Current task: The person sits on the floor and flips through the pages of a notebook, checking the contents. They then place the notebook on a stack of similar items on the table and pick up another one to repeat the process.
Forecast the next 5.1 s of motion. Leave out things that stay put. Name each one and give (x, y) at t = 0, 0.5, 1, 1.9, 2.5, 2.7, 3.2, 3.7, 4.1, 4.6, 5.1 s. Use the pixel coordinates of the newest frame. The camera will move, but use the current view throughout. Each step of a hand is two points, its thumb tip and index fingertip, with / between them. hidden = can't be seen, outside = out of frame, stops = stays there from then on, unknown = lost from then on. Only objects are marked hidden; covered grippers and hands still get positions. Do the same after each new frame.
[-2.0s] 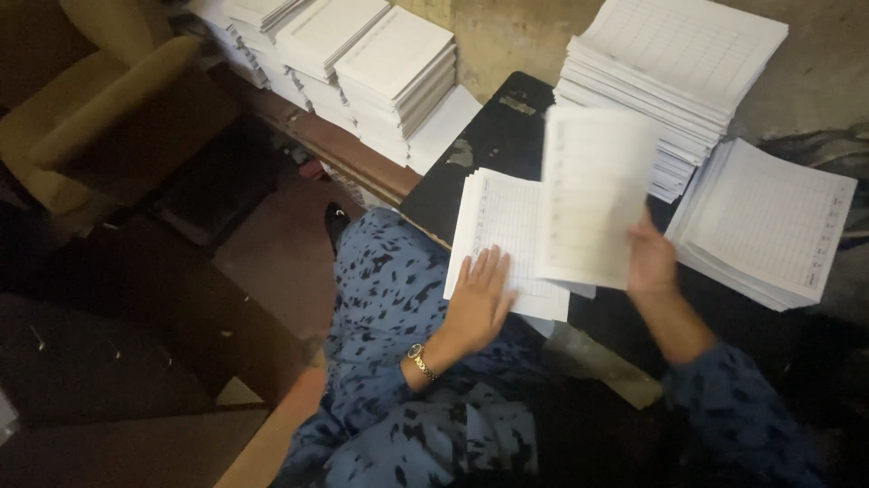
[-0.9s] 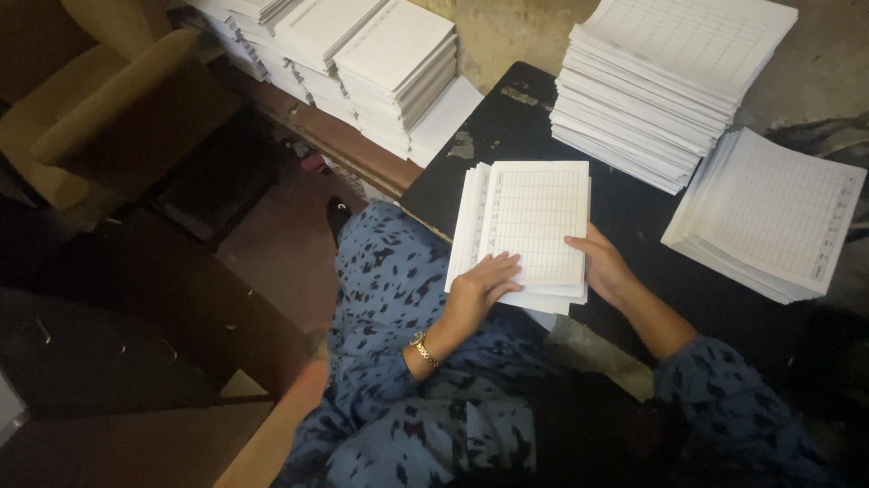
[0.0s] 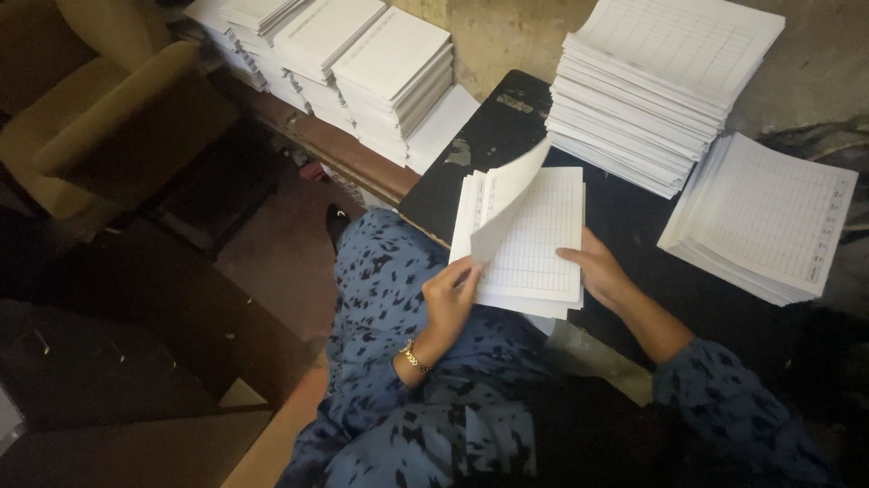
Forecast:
bunch of folded ruled notebook pages: (532, 233) (532, 229) (620, 191) (534, 232) (535, 228) (534, 230) (613, 191) (531, 236) stops
left hand: (482, 263)/(481, 260) (504, 283)/(474, 238) (489, 288)/(505, 253) (525, 301)/(519, 268) (492, 284)/(503, 248) (469, 267)/(479, 258) (522, 304)/(510, 266) (524, 314)/(511, 260) (524, 310)/(509, 265) (518, 294)/(519, 280) (499, 277)/(495, 275)
right hand: (557, 253)/(569, 222) (558, 252)/(565, 220) (655, 215)/(657, 182) (561, 249)/(565, 218) (582, 223)/(561, 219) (563, 250)/(571, 219) (645, 224)/(645, 181) (555, 253)/(564, 214) (564, 237)/(564, 216) (579, 225)/(557, 218) (563, 254)/(562, 223)

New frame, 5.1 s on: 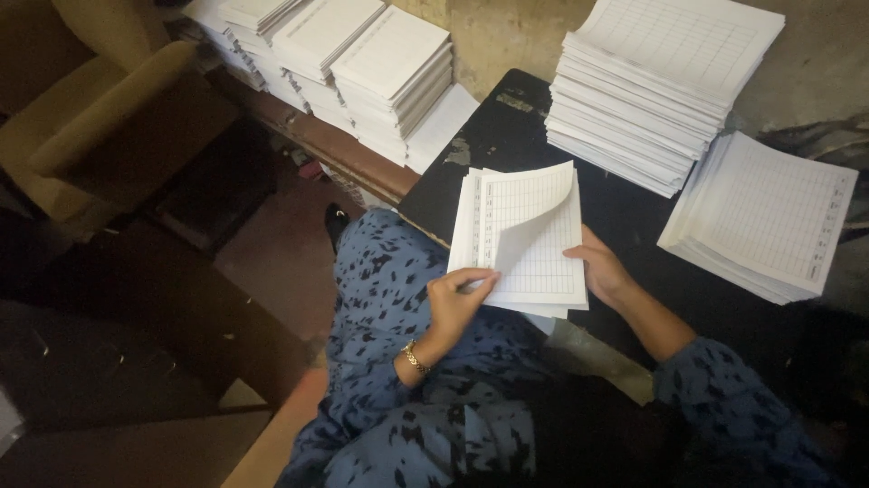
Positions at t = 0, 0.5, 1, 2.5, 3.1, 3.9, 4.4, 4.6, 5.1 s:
bunch of folded ruled notebook pages: (532, 235) (531, 235) (608, 194) (533, 235) (600, 200) (540, 230) (540, 232) (540, 231) (552, 222)
left hand: (500, 277)/(496, 274) (501, 291)/(515, 256) (519, 305)/(511, 266) (463, 273)/(464, 271) (502, 284)/(512, 251) (527, 303)/(513, 260) (519, 293)/(514, 267) (501, 278)/(507, 256) (474, 272)/(480, 234)
right hand: (564, 254)/(562, 222) (558, 259)/(562, 216) (638, 223)/(647, 177) (564, 243)/(567, 220) (629, 217)/(639, 174) (565, 242)/(576, 210) (570, 230)/(574, 215) (591, 217)/(577, 210) (584, 239)/(587, 208)

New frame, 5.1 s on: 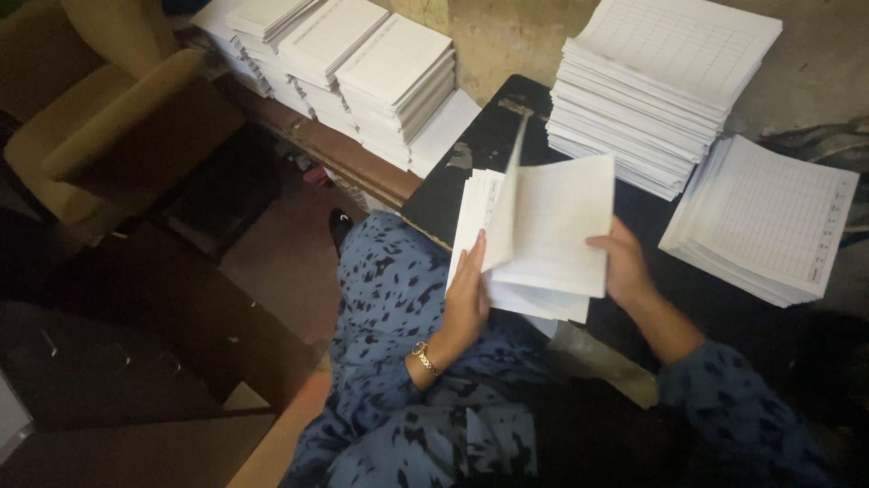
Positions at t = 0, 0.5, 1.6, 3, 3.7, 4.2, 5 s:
bunch of folded ruled notebook pages: (554, 225) (608, 194) (540, 237) stops
left hand: (477, 275)/(482, 237) (505, 296)/(514, 267) (523, 304)/(516, 271) (513, 289)/(514, 285) (533, 300)/(526, 282) (529, 295)/(528, 288) (524, 282)/(519, 267)
right hand: (587, 242)/(590, 211) (636, 217)/(642, 200) (572, 236)/(569, 223) (587, 218)/(559, 220) (582, 222)/(565, 223) (586, 217)/(558, 227) (591, 219)/(561, 228)

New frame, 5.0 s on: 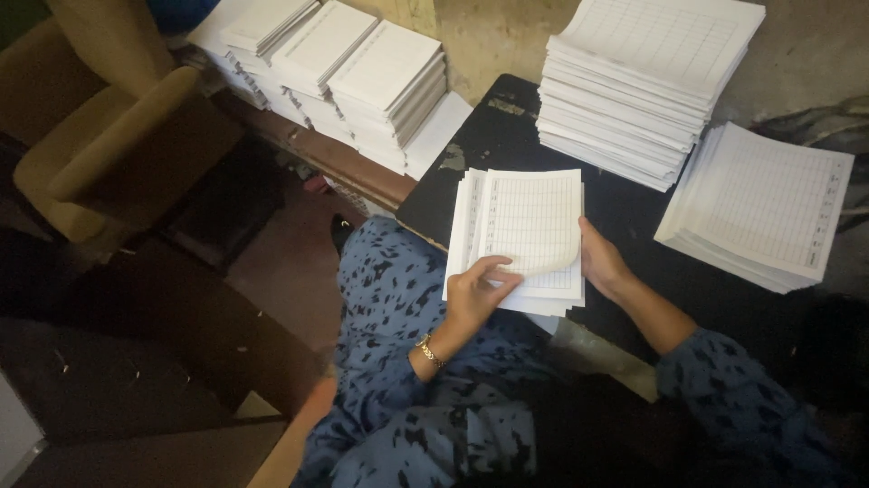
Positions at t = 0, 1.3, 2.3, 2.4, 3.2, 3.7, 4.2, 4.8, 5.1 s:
bunch of folded ruled notebook pages: (531, 232) (611, 182) (531, 235) (529, 233) (532, 230) (534, 229) (532, 234) (581, 196) (534, 234)
left hand: (520, 280)/(514, 265) (521, 298)/(512, 262) (528, 306)/(526, 282) (523, 295)/(527, 285) (508, 279)/(479, 277) (517, 283)/(493, 271) (501, 291)/(514, 260) (518, 291)/(507, 257) (467, 280)/(487, 243)
right hand: (584, 214)/(556, 224) (639, 215)/(634, 167) (571, 225)/(556, 218) (576, 220)/(556, 216) (590, 212)/(558, 215) (579, 221)/(561, 219) (565, 247)/(561, 217) (615, 216)/(611, 182) (563, 241)/(565, 214)

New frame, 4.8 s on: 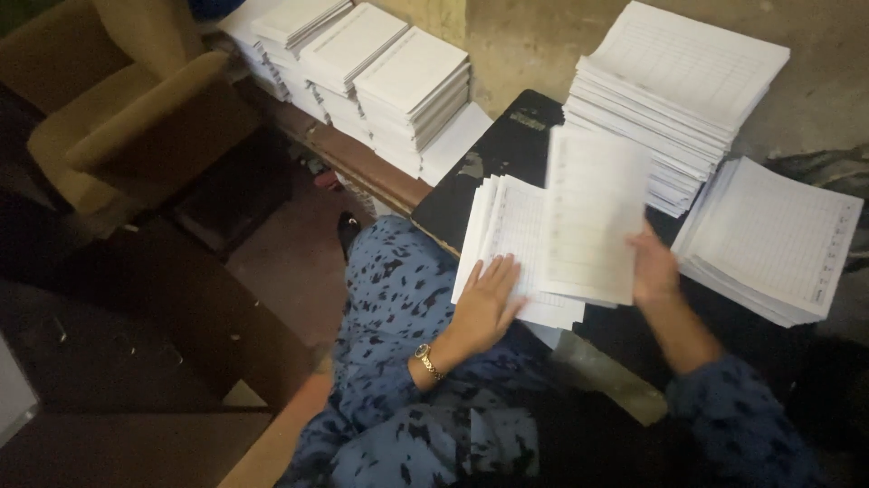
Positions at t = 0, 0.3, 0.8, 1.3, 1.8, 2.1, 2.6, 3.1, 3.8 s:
bunch of folded ruled notebook pages: (596, 216) (548, 247) (546, 248) (547, 248) (546, 246) (547, 245) (546, 243) (595, 225) (590, 234)
left hand: (529, 302)/(520, 268) (481, 287)/(504, 252) (529, 313)/(530, 284) (522, 292)/(529, 284) (511, 281)/(511, 281) (509, 280)/(502, 283) (504, 278)/(500, 279) (463, 274)/(467, 262) (514, 300)/(516, 259)
right hand: (628, 238)/(626, 205) (574, 258)/(578, 232) (574, 257)/(575, 236) (592, 236)/(573, 233) (569, 265)/(577, 238) (571, 263)/(574, 239) (571, 256)/(569, 244) (590, 244)/(588, 232) (593, 251)/(592, 234)

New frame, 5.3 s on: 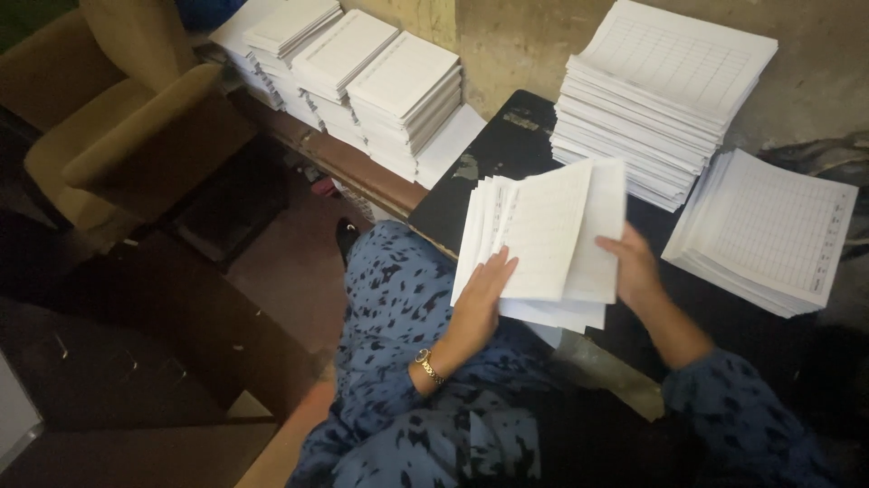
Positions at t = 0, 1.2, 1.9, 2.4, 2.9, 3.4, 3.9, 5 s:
bunch of folded ruled notebook pages: (563, 232) (549, 245) (547, 238) (548, 246) (545, 247) (544, 247) (545, 250) (538, 247)
left hand: (501, 289)/(516, 260) (530, 309)/(532, 293) (520, 290)/(515, 289) (506, 279)/(497, 278) (508, 281)/(479, 279) (514, 284)/(478, 285) (559, 297)/(542, 294) (581, 280)/(556, 289)
right hand: (596, 240)/(602, 217) (587, 235)/(580, 233) (607, 228)/(566, 237) (589, 239)/(591, 235) (580, 247)/(602, 224) (581, 239)/(574, 238) (586, 238)/(575, 246) (580, 241)/(566, 243)

